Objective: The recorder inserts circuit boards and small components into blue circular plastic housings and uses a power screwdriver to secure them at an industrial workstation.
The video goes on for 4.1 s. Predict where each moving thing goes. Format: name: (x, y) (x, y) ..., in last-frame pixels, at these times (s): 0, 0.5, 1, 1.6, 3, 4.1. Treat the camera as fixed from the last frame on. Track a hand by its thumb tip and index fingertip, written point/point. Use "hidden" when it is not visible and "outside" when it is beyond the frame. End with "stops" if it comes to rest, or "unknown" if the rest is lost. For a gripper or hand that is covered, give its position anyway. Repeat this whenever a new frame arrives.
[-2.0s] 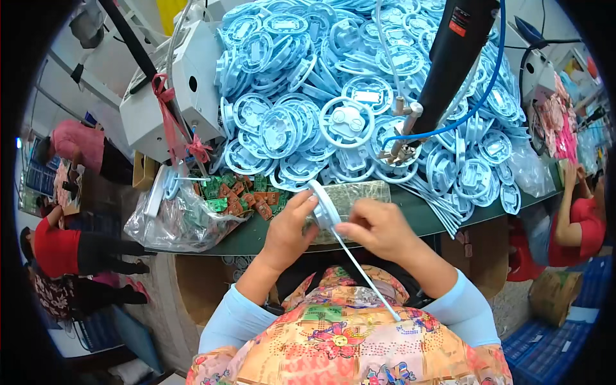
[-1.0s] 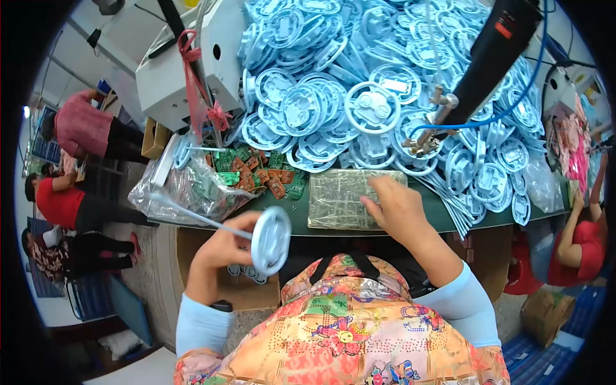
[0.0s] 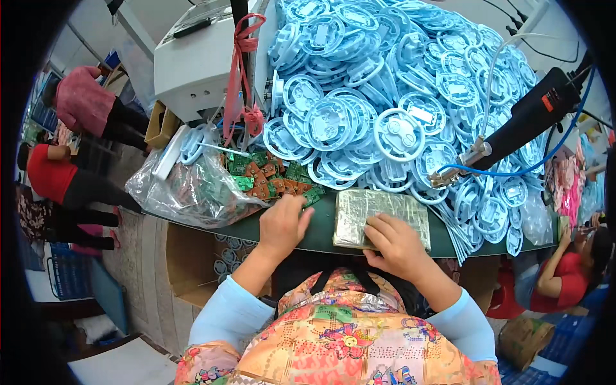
blue circular housing base: (333, 172) (334, 171) (350, 182) (378, 226) (387, 221) (388, 223)
brown circuit board: hidden hidden hidden hidden (359, 219) (378, 222)
left hand: (313, 215)/(301, 199) (320, 195)/(320, 182) (328, 200)/(327, 194) (306, 202)/(304, 192) (354, 224)/(360, 215) (370, 236)/(377, 220)
right hand: (372, 249)/(369, 229) (370, 237)/(376, 220) (374, 216)/(385, 190) (395, 250)/(395, 236) (395, 255)/(392, 241) (389, 257)/(387, 243)

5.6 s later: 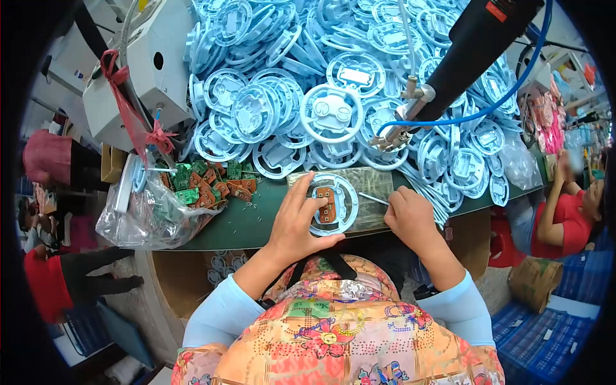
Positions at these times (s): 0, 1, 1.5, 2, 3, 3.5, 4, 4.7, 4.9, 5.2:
thin blue plastic stick: (383, 201) (372, 209) (371, 204) (369, 204) (379, 207) stops
black power screwdriver: (467, 53) (467, 53) (467, 53) (467, 53) (467, 40) (455, 67) (410, 58) (454, 65) (450, 40) (419, 46)
left hand: (337, 235)/(325, 201) (333, 235)/(320, 200) (333, 234)/(321, 199) (332, 235)/(323, 199) (331, 236)/(325, 200) (332, 236)/(325, 199) (331, 237)/(325, 200) (330, 239)/(321, 193) (321, 237)/(323, 202) (323, 238)/(325, 201)
right hand: (392, 206)/(396, 205) (375, 210)/(376, 207) (376, 207)/(375, 202) (373, 207)/(372, 201) (447, 65)/(441, 39) (398, 76)/(396, 10) (340, 73)/(352, 19) (380, 83)/(388, 26) (374, 50)/outside (344, 56)/(352, 9)

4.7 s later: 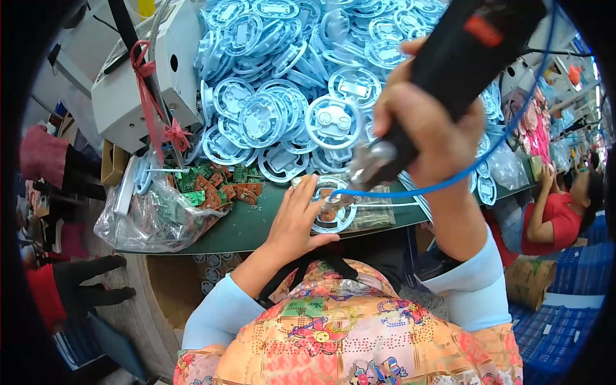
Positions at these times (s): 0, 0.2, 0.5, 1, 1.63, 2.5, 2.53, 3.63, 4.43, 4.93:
blue circular housing base: (330, 205) (331, 205) (333, 207) (332, 204) (331, 191) (334, 191) (334, 191) (331, 193) stops
brown circuit board: (326, 206) (329, 207) (328, 206) (329, 205) (329, 185) (331, 186) (331, 186) (330, 194) stops
thin blue plastic stick: (383, 205) (383, 205) (383, 205) (383, 205) (383, 205) (383, 205) (383, 205) (383, 205) (386, 191) (401, 190)
blue steering wheel cover: (260, 120) (260, 120) (260, 120) (260, 120) (260, 120) (260, 120) (260, 120) (260, 120) (259, 104) (331, 188)
black power screwdriver: (448, 77) (446, 59) (421, 63) (399, 62) (449, 92) (445, 85) (444, 85) (462, 70) (475, 67) (475, 67)
left hand: (333, 239)/(325, 195) (324, 238)/(327, 203) (325, 239)/(328, 203) (326, 239)/(328, 203) (328, 222)/(323, 205) (329, 224)/(329, 197) (328, 224)/(329, 197) (312, 177)/(298, 165) (258, 135)/(252, 123) (303, 209)/(303, 203)
right hand: (396, 89)/(399, 47) (394, 65)/(395, 23) (369, 68)/(372, 31) (357, 75)/(366, 39) (381, 115)/(392, 61) (385, 105)/(397, 56) (384, 105)/(395, 56) (432, 114)/(451, 87) (342, 211)/(344, 190) (330, 222)/(363, 153)

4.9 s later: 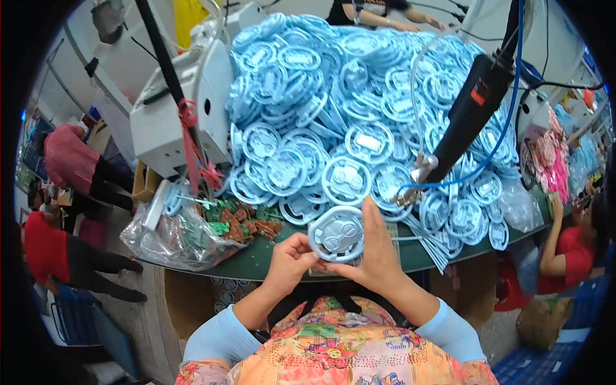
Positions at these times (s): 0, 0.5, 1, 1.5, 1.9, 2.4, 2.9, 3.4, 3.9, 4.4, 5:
blue circular housing base: (338, 236) (339, 236) hidden hidden hidden hidden (335, 252) (336, 253) (338, 254) (342, 250) (344, 251)
thin blue plastic stick: (402, 239) (402, 239) hidden hidden hidden (386, 250) (373, 276) (374, 278) (375, 278) (381, 272) (381, 270)
blue steering wheel cover: (339, 234) (361, 249) (330, 254) (326, 255) (327, 255) (337, 250) hidden hidden hidden hidden hidden
black power screwdriver: (469, 116) (469, 116) (469, 116) (469, 116) (469, 116) (469, 116) (459, 118) (465, 119) (415, 129) (413, 120) (346, 125)
left hand: (315, 250)/(316, 245) (323, 247)/(313, 231) (321, 256)/(324, 245) (320, 255)/(330, 244) (324, 252)/(331, 245) (320, 256)/(322, 246) (314, 251)/(317, 240) (330, 264)/(324, 227) (339, 279)/(319, 222) (343, 276)/(318, 215) (337, 279)/(326, 236)
right hand: (338, 263)/(369, 204) (358, 276)/(377, 218) (351, 281)/(334, 228) (353, 282)/(329, 232) (350, 284)/(329, 236) (397, 243)/(400, 222) (412, 133)/(416, 99) (430, 134)/(433, 79) (372, 142)/(381, 102) (366, 136)/(374, 93) (311, 152)/(321, 114)

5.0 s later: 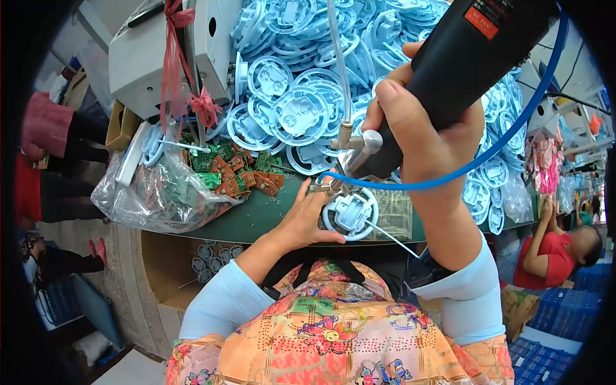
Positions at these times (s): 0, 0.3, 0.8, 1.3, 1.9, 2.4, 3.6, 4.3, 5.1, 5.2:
blue circular housing base: (350, 213) (350, 213) (350, 211) (352, 209) (352, 209) (347, 202) (353, 194) (345, 206) stops
thin blue plastic stick: (393, 239) (391, 238) (399, 227) (397, 225) (397, 225) hidden hidden (400, 224) (402, 218) (399, 213)
black power screwdriver: (448, 72) (434, 72) (553, 124) (510, 115) (507, 117) (525, 145) (513, 167) (531, 145) (531, 127) (511, 115)
left hand: (341, 244)/(330, 194) (342, 244)/(332, 193) (345, 241)/(350, 192) (357, 239)/(365, 194) (356, 238)/(362, 191) (347, 232)/(345, 181) (352, 227)/(354, 176) (357, 236)/(370, 214) (354, 237)/(370, 214) (350, 237)/(364, 203)
right hand: (384, 92)/(401, 49) (373, 95)/(391, 56) (519, 106)/(518, 60) (460, 117)/(475, 86) (467, 127)/(482, 91) (470, 145)/(489, 103) (432, 174)/(461, 129) (494, 138)/(503, 102) (493, 118)/(506, 92) (471, 108)/(489, 94)

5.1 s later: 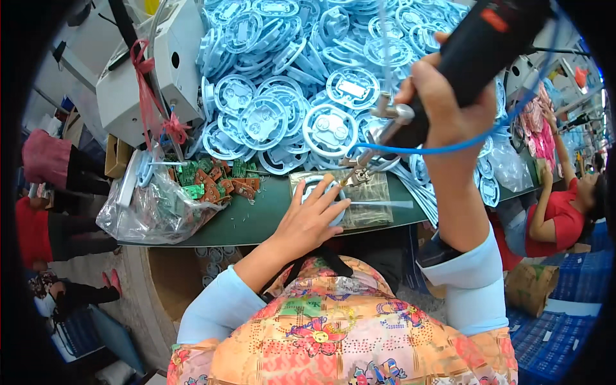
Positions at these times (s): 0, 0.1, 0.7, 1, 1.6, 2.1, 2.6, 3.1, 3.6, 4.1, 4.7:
blue circular housing base: (321, 201) (322, 202) (311, 188) (309, 182) (226, 299) hidden hidden hidden hidden hidden hidden
thin blue plastic stick: (379, 203) (374, 198) (346, 262) (252, 134) (249, 270) hidden hidden hidden hidden hidden hidden
black power screwdriver: (462, 67) (439, 63) (460, 52) stops
brown circuit board: hidden hidden hidden hidden (248, 186) (248, 186) (258, 188) (284, 188) (249, 178) stops
blue circular housing: hidden hidden hidden hidden (283, 158) (283, 158) (283, 158) (283, 158) (282, 159) (282, 143) (284, 116)
stack of blue wheel covers: (263, 122) (263, 122) (263, 122) (263, 122) (263, 122) (263, 122) (263, 122) (263, 122) (260, 141) (246, 134) (246, 134)
left hand: (335, 228)/(345, 203) (330, 229)/(335, 193) (307, 206)/(303, 170) (315, 203)/(300, 174) (228, 312)/(225, 288) (254, 213)/(250, 200) (256, 200)/(257, 191) (281, 200)/(287, 189) (277, 207)/(266, 172) (267, 195)/(262, 170) (266, 176)/(256, 152)
right hand: (414, 71)/(429, 43) (393, 71)/(416, 53) (415, 182)/(418, 181) (338, 217)/(348, 204) (319, 192)/(322, 179) (284, 139)/(261, 117) (342, 203)/(340, 186) (345, 204)/(342, 192) (298, 168)/(296, 164) (296, 153)/(288, 147) (310, 124)/(310, 126)

